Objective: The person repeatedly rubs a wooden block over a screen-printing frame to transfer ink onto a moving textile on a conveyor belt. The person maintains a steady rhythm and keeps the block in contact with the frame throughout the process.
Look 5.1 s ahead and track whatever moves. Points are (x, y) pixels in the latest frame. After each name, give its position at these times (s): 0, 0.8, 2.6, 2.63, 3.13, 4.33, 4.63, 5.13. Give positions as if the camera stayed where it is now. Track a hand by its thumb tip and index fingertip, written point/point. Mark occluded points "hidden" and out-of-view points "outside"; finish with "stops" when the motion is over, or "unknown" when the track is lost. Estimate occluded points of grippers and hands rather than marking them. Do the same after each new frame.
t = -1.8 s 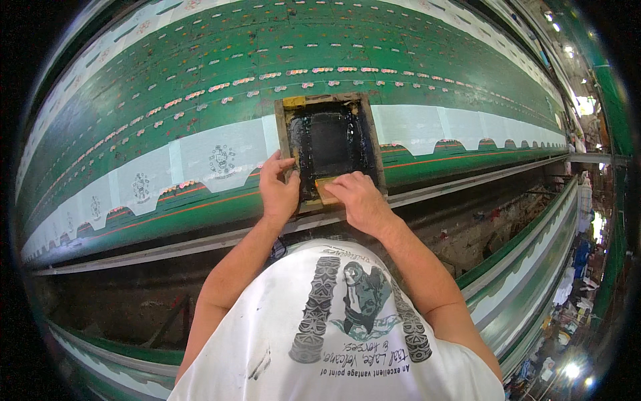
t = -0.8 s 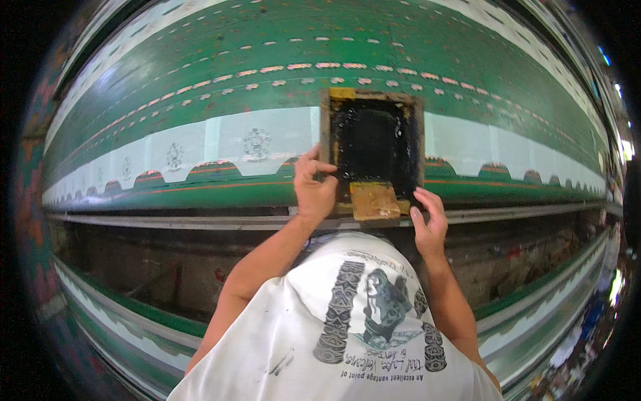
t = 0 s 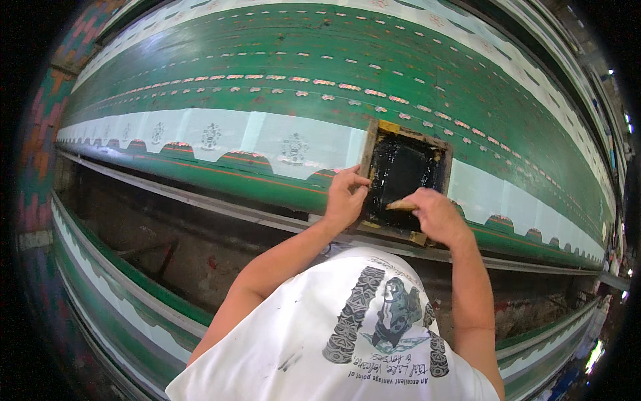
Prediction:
wooden screen-printing frame: (404, 182) (401, 182) (480, 207) stops
wooden squeegee block: (405, 205) (397, 198) (468, 242) (468, 242) (483, 179) (476, 242) (478, 244) (480, 247)
left hand: (363, 191)/(365, 183) (359, 188)/(361, 179) (439, 217)/(443, 212) (439, 217)/(443, 213) (439, 210)/(442, 204) (444, 210)/(452, 188) (463, 218)/(471, 181) (494, 233)/(503, 196)
right hand: (416, 212)/(405, 202) (410, 207)/(398, 193) (473, 253)/(469, 242) (475, 253)/(470, 242) (491, 186)/(479, 179) (466, 257)/(475, 235) (464, 256)/(480, 230) (491, 268)/(510, 247)

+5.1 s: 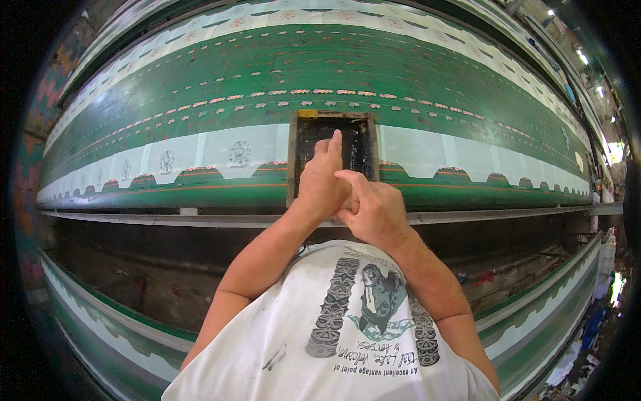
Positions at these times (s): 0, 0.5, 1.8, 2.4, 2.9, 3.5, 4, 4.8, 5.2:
left hand: (347, 176)/(333, 131) (392, 196)/(383, 149) (391, 167)/(373, 123) (351, 153)/(327, 106) (338, 148)/(317, 102) (330, 145)/(310, 102) (324, 137)/(303, 98) (351, 140)/(331, 115) (352, 137)/(329, 106)
right hand: (338, 214)/(340, 179) (394, 233)/(402, 212) (392, 213)/(398, 187) (351, 190)/(356, 173) (335, 187)/(341, 171) (307, 180)/(323, 173) (306, 169)/(327, 158) (311, 169)/(332, 168) (311, 164)/(329, 165)

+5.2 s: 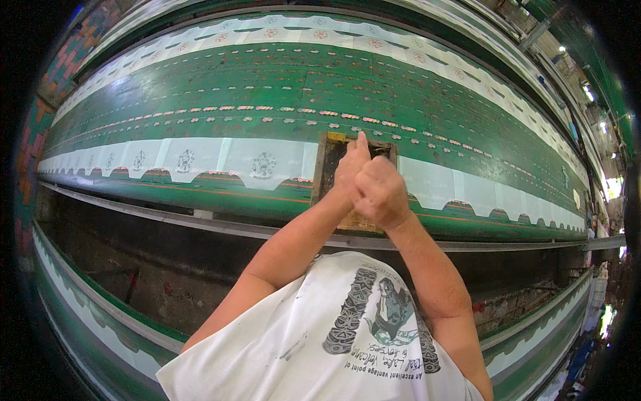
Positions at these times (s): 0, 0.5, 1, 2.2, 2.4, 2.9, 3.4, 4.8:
wooden screen-printing frame: (355, 183) (354, 183) (357, 185) (431, 194) (429, 196) (429, 198) (428, 197) (476, 205)
wooden squeegee block: (354, 220) (354, 220) (356, 217) (441, 218) (442, 212) (438, 169) (435, 212) (487, 231)
left hand: (377, 164)/(359, 132) (322, 186)/(317, 162) (319, 199)/(323, 183) (399, 209)/(401, 205) (400, 208)/(400, 201) (397, 204)/(399, 195) (397, 205)/(400, 194) (454, 217)/(457, 213)
right hand: (344, 186)/(361, 190) (398, 211)/(407, 215) (382, 240)/(381, 231) (444, 228)/(437, 218) (448, 213)/(436, 208) (444, 175)/(432, 166) (438, 222)/(429, 211) (485, 244)/(487, 232)

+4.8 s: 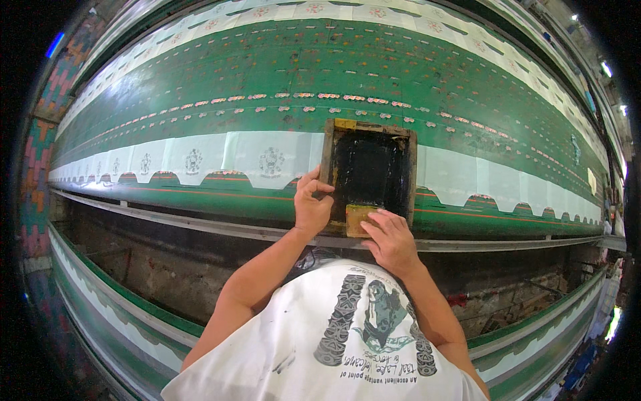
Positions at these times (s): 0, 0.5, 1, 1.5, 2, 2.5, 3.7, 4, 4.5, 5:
wooden screen-printing frame: (369, 178) (372, 178) (371, 181) (371, 180) (371, 178) (426, 183) (453, 187) (451, 188) (451, 187) (464, 188)
wooden squeegee block: (365, 221) (375, 192) (377, 149) (368, 201) (365, 220) (424, 226) (458, 174) (455, 162) (451, 218) (461, 227)
left hand: (327, 196)/(330, 191) (332, 197)/(332, 191) (331, 200)/(333, 195) (332, 198)/(335, 194) (331, 196)/(333, 193) (387, 202)/(393, 200) (419, 204)/(420, 202) (420, 205)/(422, 204) (420, 202)/(422, 198) (428, 204)/(432, 202)
right hand: (371, 239)/(368, 222) (385, 194)/(367, 192) (385, 157)/(369, 146) (374, 211)/(359, 197) (369, 236)/(371, 217) (449, 228)/(455, 218) (468, 179)/(452, 174) (465, 168)/(454, 159) (459, 226)/(449, 215) (485, 226)/(489, 216)

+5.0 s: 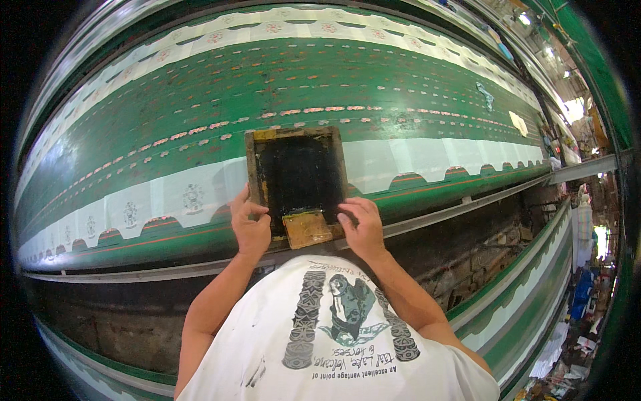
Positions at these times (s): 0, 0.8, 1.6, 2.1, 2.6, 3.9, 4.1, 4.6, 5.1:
wooden screen-printing frame: (297, 184) (367, 176) (366, 177) (368, 177) (365, 177) (369, 180) (369, 177) (390, 169) (431, 166)
wooden squeegee block: (307, 229) (382, 212) (390, 188) (369, 189) (367, 188) (375, 203) (376, 211) (399, 207) (440, 198)
left hand: (264, 215)/(264, 212) (335, 202)/(335, 199) (333, 189)/(322, 174) (334, 190)/(319, 175) (329, 191)/(314, 177) (337, 196)/(331, 178) (338, 200)/(336, 181) (361, 194)/(364, 182) (403, 190)/(405, 180)
right hand: (340, 218)/(341, 206) (389, 225)/(385, 214) (399, 189)/(394, 177) (376, 187)/(367, 178) (368, 184)/(357, 182) (389, 206)/(372, 198) (389, 221)/(375, 209) (425, 199)/(424, 189) (450, 205)/(451, 195)

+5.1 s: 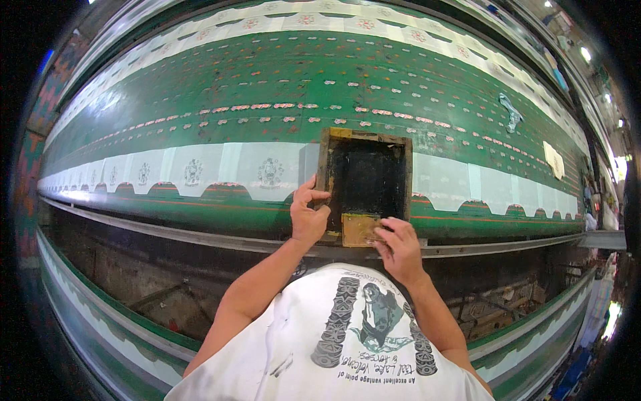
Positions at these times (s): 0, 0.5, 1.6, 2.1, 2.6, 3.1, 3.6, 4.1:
wooden screen-printing frame: (365, 184) (365, 186) (365, 188) (392, 185) (447, 192) (441, 193) (443, 196) (438, 192)
wooden squeegee block: (362, 230) (366, 215) (360, 229) (391, 231) (444, 230) (448, 225) (447, 158) (443, 216)
left hand: (323, 207)/(325, 195) (325, 204)/(327, 195) (326, 207)/(329, 201) (351, 204)/(355, 200) (408, 208)/(411, 203) (410, 207)/(412, 201) (409, 200)/(411, 192) (406, 200)/(407, 192)
right hand: (377, 243)/(379, 230) (379, 220)/(364, 213) (366, 242)/(358, 226) (420, 236)/(425, 223) (461, 242)/(465, 230) (459, 232)/(449, 223) (456, 165)/(444, 154) (451, 225)/(440, 214)

